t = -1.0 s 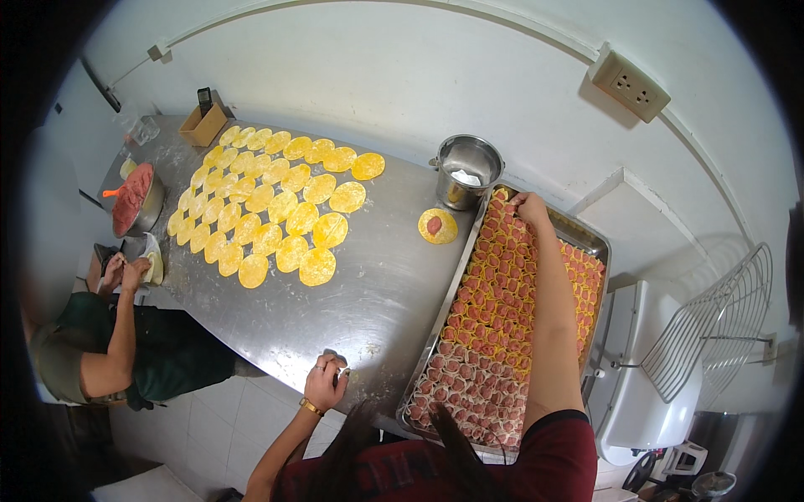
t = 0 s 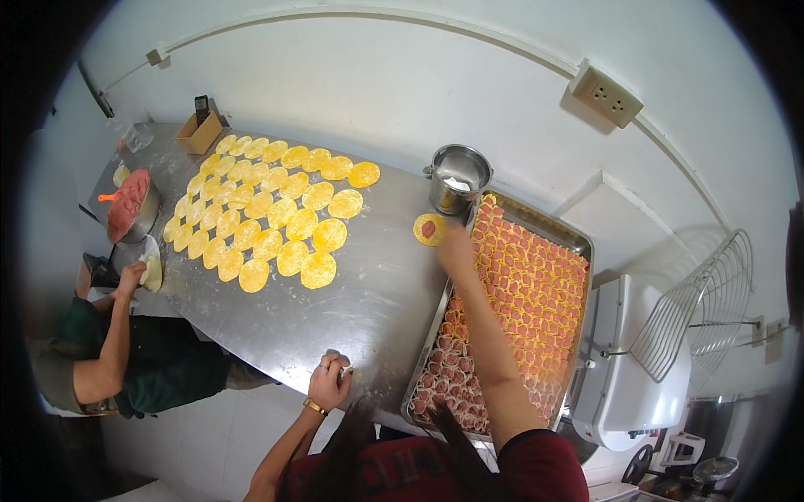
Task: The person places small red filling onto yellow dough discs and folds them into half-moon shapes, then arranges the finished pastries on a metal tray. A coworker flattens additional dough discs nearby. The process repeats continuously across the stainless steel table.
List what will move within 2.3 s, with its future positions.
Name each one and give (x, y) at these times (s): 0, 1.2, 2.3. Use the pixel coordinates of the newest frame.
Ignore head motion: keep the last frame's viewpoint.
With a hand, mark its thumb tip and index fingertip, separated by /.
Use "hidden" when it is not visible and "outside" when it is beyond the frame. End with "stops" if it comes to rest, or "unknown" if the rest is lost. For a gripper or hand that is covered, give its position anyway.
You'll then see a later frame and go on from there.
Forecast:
yellow dough disc with red filling: (430, 230) (384, 324) (383, 328)
left hand: (348, 375)/(345, 365) (360, 336)/(357, 332) (362, 347)/(361, 335)
right hand: (450, 237)/(448, 229) (395, 333)/(400, 324) (387, 345)/(388, 331)

